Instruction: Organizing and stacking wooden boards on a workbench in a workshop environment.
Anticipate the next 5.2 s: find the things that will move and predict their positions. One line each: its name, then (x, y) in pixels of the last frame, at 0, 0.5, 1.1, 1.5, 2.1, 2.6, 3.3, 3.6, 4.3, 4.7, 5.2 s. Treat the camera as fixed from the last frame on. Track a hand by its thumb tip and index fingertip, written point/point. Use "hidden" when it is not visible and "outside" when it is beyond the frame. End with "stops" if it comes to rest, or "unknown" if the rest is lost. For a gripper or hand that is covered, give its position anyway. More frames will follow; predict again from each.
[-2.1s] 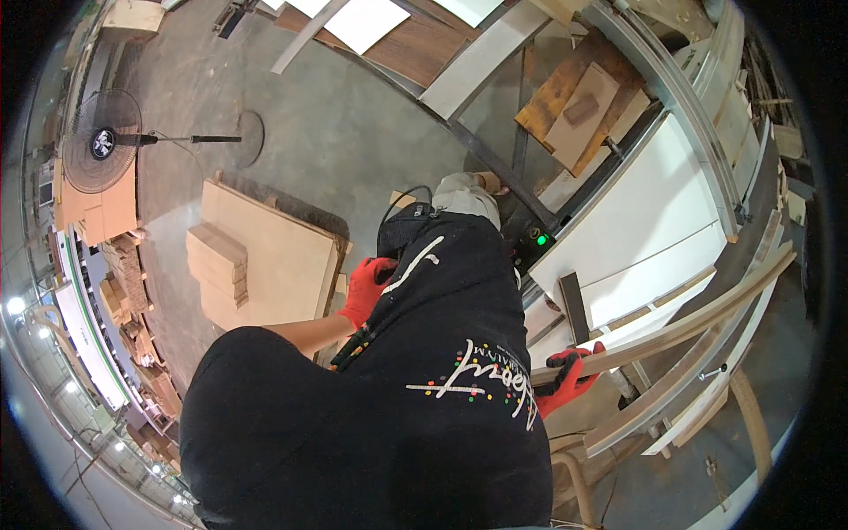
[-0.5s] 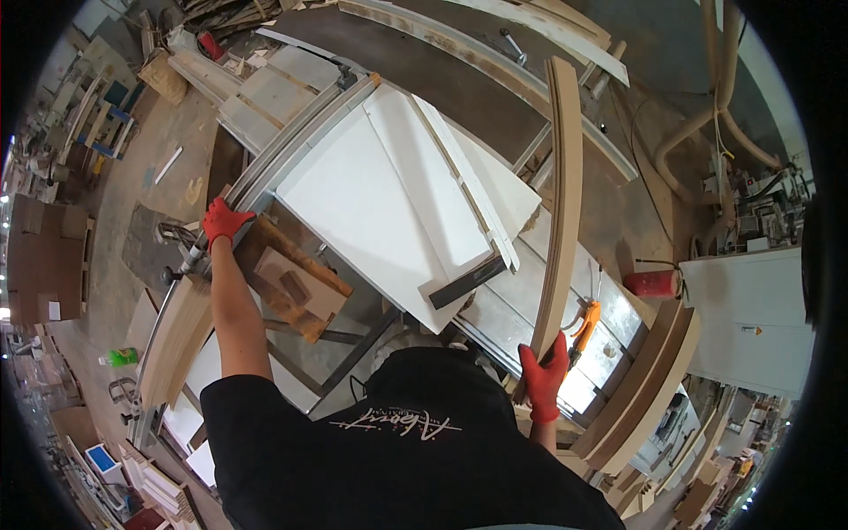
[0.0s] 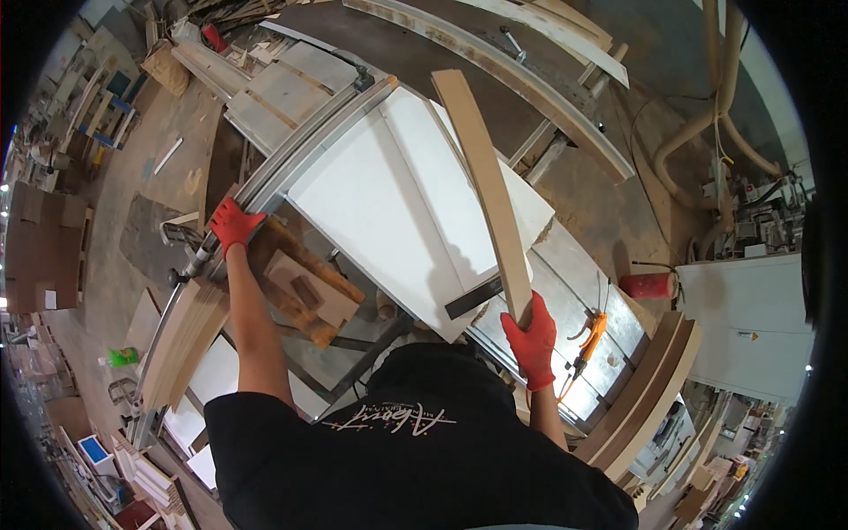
bundle of long wooden strips: (492, 192) (482, 125) (531, 121) (528, 114) (527, 124) (512, 111) (446, 162) (449, 159) (477, 182) stops
left hand: (264, 213)/(229, 200) (500, 71)/(491, 62) (571, 146)/(549, 112) (563, 140)/(542, 115) (559, 151)/(550, 120) (544, 111)/(541, 104) (432, 131)/(424, 125) (436, 134)/(431, 129) (455, 140)/(451, 144) (465, 139)/(437, 126) (456, 150)/(429, 130)
right hand: (508, 314)/(524, 293) (463, 222)/(474, 195) (465, 222)/(474, 207) (464, 222)/(473, 209) (463, 229)/(474, 216) (480, 246)/(496, 225) (464, 240)/(477, 226) (469, 240)/(486, 222) (496, 251)/(508, 238) (497, 258)/(509, 235) (499, 185)/(511, 171)

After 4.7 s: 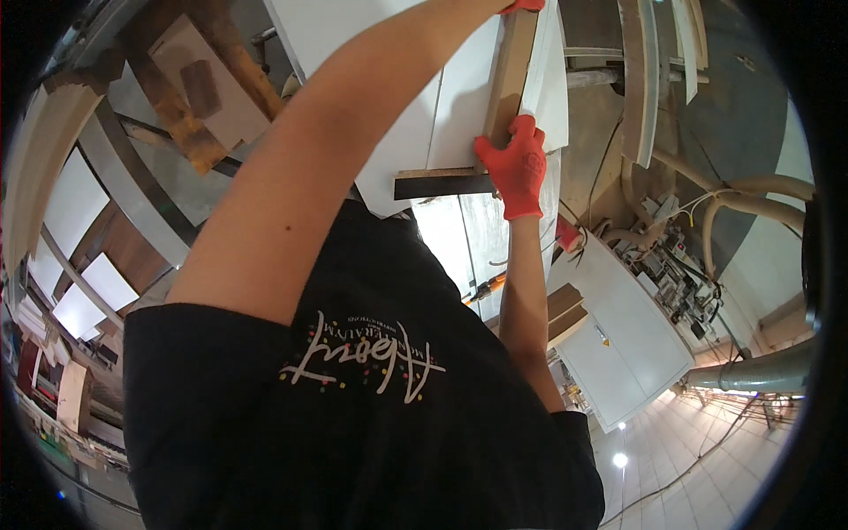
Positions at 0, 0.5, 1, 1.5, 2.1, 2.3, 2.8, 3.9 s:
bundle of long wooden strips: (517, 46) (510, 52) (508, 27) (510, 13) (503, 12) (500, 7) stops
sliding saw table with white jig board: (411, 60) (411, 60) (411, 60) (411, 60) (514, 4) (518, 9) (513, 24) (513, 12)
left hand: outside outside outside (520, 10)/outside (539, 10)/outside (532, 3)/outside outside (533, 0)/outside
right hand: (478, 142)/(509, 128) (561, 88)/(581, 85) (480, 63)/(524, 63) (482, 62)/(531, 72) (476, 60)/(525, 71) (473, 55)/(523, 64) stops

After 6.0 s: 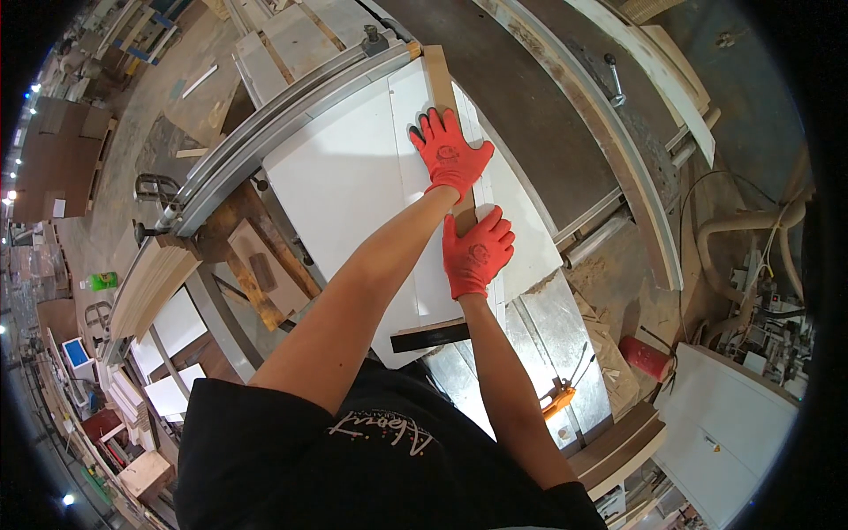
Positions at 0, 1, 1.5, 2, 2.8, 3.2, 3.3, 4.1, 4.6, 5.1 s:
sliding saw table with white jig board: (384, 196) (381, 192) (379, 191) (378, 188) (378, 188) (375, 187) (375, 186) (372, 192) (366, 199) (367, 198)
right hand: (450, 219)/(497, 210) (447, 217)/(495, 207) (446, 216)/(494, 205) (445, 216)/(492, 204) (443, 214)/(487, 204) (442, 213)/(485, 203) (442, 213)/(485, 203) (440, 211)/(482, 199) (443, 214)/(487, 200) (456, 219)/(494, 202)

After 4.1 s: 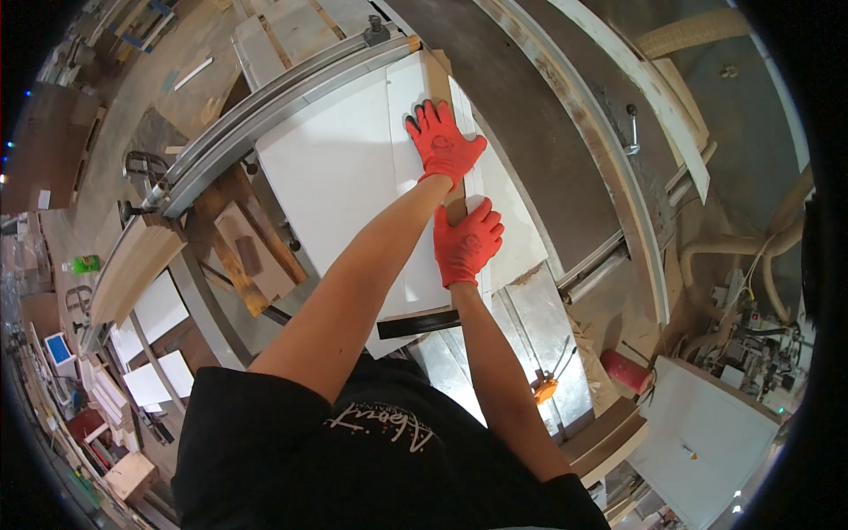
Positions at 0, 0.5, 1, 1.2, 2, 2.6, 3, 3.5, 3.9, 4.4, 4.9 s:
bundle of long wooden strips: (452, 166) (449, 166) (451, 163) (453, 162) (458, 171) (420, 193) (213, 426) (170, 352) (138, 291) (147, 290) (149, 284)
sliding saw table with white jig board: (375, 188) (370, 194) (372, 193) (371, 192) (391, 200) stops
left hand: (479, 139)/(441, 104) (481, 138)/(442, 106) (485, 140)/(449, 109) (487, 141)/(451, 110) (463, 117)/(456, 127) (395, 79)/(390, 78) (202, 365)/(186, 349) (167, 318)/(165, 319) (140, 267)/(145, 278) (148, 273)/(154, 280) (160, 274)/(156, 275)
right hand: (439, 211)/(482, 203) (441, 213)/(486, 204) (453, 219)/(492, 206) (455, 220)/(493, 208) (448, 283)/(471, 268) (455, 295)/(474, 290) (368, 361)/(366, 351) (272, 287)/(273, 276) (217, 202)/(220, 197) (221, 211)/(229, 200) (226, 212)/(232, 201)

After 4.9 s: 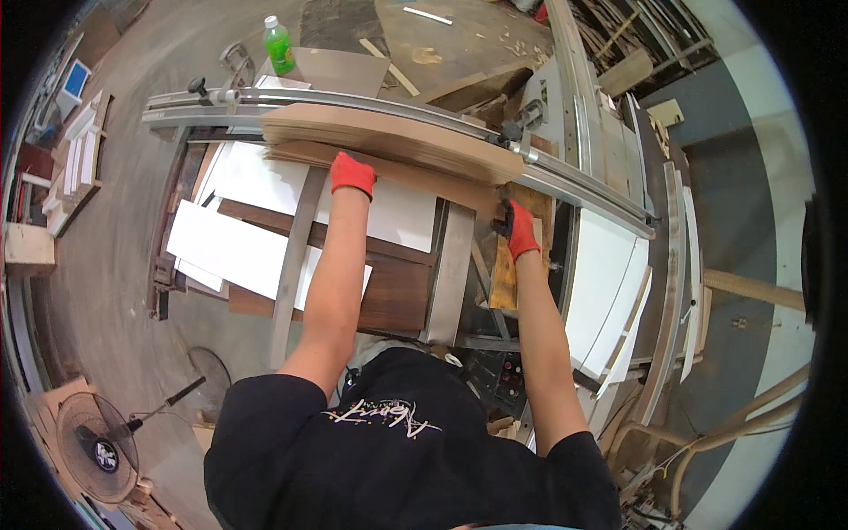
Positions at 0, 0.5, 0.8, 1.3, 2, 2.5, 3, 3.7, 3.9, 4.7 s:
bundle of long wooden strips: (395, 176) (392, 167) (378, 172) (392, 169) (416, 164) (409, 173) stops
bundle of long wooden strips: (548, 513) (548, 513) (548, 513) (548, 513) (548, 513) (548, 513) (548, 513) (536, 509) (544, 511) (585, 497)
left hand: (366, 172)/(352, 166) (343, 135)/(349, 134) (327, 131)/(337, 126) (316, 130)/(327, 119) (323, 138)/(324, 122) (465, 240)/(457, 227) (596, 406)/(599, 399) (522, 500)/(522, 498) (530, 499)/(529, 499) (574, 503)/(572, 502)
right hand: (498, 206)/(498, 202) (497, 197)/(495, 196) (480, 198)/(479, 197) (491, 185)/(489, 185) (471, 190)/(474, 187) (546, 357)/(549, 351) (513, 496)/(509, 502) (493, 503)/(479, 511) (505, 514)/(497, 527) (526, 500)/(527, 505)

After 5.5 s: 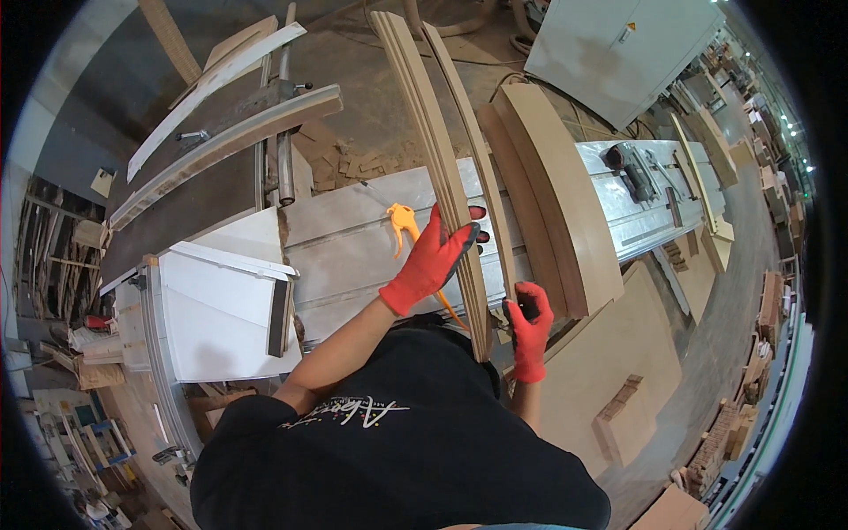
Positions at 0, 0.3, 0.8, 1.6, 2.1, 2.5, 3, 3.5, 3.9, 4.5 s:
bundle of long wooden strips: (448, 185) (446, 190) (438, 197) (410, 201) (292, 149) (138, 211) (170, 222) (167, 226) (176, 222) (148, 229)
left hand: (468, 226)/(466, 201) (467, 227)/(466, 208) (456, 229)/(444, 206) (430, 229)/(435, 215) (303, 163)/(290, 140) (127, 218)/(119, 212) (157, 239)/(148, 230) (153, 245)/(147, 235) (161, 244)/(152, 232) (135, 256)/(130, 242)
right hand: (508, 304)/(517, 287) (508, 311)/(516, 294) (490, 318)/(491, 302) (537, 280)/(552, 270) (370, 284)/(372, 265) (229, 289)/(225, 270) (239, 290)/(235, 274) (241, 292)/(237, 277) (245, 292)/(242, 277) (244, 297)/(238, 271)

